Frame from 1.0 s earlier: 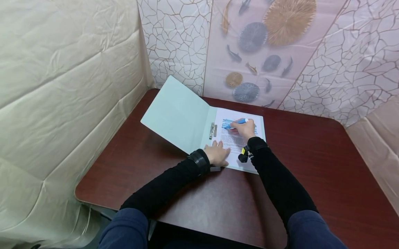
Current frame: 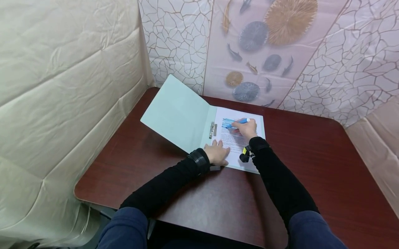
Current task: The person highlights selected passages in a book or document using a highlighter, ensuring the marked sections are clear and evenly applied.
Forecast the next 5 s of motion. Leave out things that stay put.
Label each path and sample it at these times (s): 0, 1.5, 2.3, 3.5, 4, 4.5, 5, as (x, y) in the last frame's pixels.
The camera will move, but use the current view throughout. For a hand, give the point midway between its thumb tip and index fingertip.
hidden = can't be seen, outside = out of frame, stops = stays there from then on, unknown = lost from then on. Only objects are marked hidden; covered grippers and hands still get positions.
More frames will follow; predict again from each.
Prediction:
blue highlighter: (238, 123) (240, 123) (242, 123) (244, 123) stops

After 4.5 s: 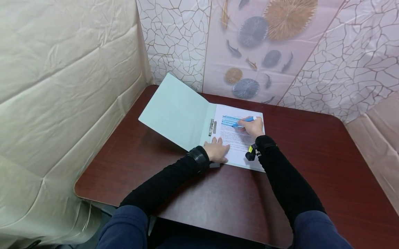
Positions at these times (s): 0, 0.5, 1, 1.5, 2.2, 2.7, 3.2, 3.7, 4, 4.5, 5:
blue highlighter: (245, 121) (246, 121) (246, 121) (248, 122) (249, 121) (250, 122) (251, 122) stops

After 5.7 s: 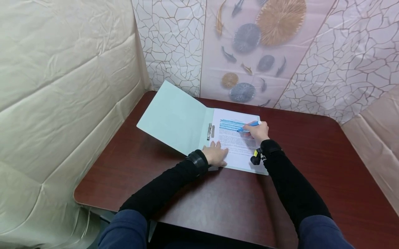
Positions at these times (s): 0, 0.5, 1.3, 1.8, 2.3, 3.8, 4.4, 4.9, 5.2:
blue highlighter: (250, 126) (250, 126) (252, 126) (253, 126) (254, 126) (258, 128) (259, 127) stops
right hand: (248, 126) (249, 126) (250, 127) (251, 127) (253, 128) (256, 128) stops

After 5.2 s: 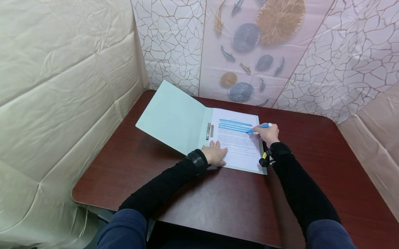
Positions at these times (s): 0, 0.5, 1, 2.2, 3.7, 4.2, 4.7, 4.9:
blue highlighter: (260, 127) (261, 128) (263, 128) (267, 129) (281, 122) stops
right hand: (258, 128) (259, 128) (261, 129) (265, 130) (280, 120) stops

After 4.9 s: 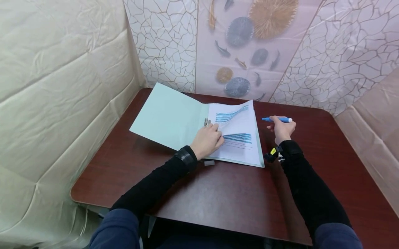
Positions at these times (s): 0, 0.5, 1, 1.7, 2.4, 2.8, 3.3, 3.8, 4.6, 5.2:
blue highlighter: (277, 120) (277, 119) (273, 119) (270, 117) (266, 115) (258, 118) (246, 124) (238, 128) (235, 129) (234, 130)
left hand: (223, 138) (202, 141) (195, 148) (221, 150) (218, 145) stops
right hand: (276, 117) (276, 116) (271, 117) (271, 114) (264, 111) (256, 114) (244, 122) (235, 127) (233, 129) (232, 129)

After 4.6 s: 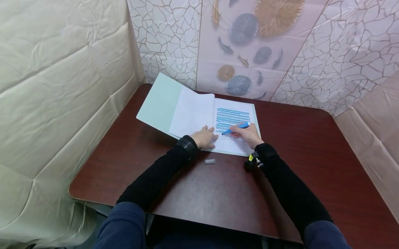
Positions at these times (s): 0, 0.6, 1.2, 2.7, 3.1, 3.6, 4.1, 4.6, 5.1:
blue highlighter: (237, 128) (236, 128) (236, 128) (238, 128) (240, 129) (242, 129) (243, 129) stops
right hand: (234, 127) (234, 128) (234, 129) (236, 129) (238, 130) (239, 130) (241, 130) stops

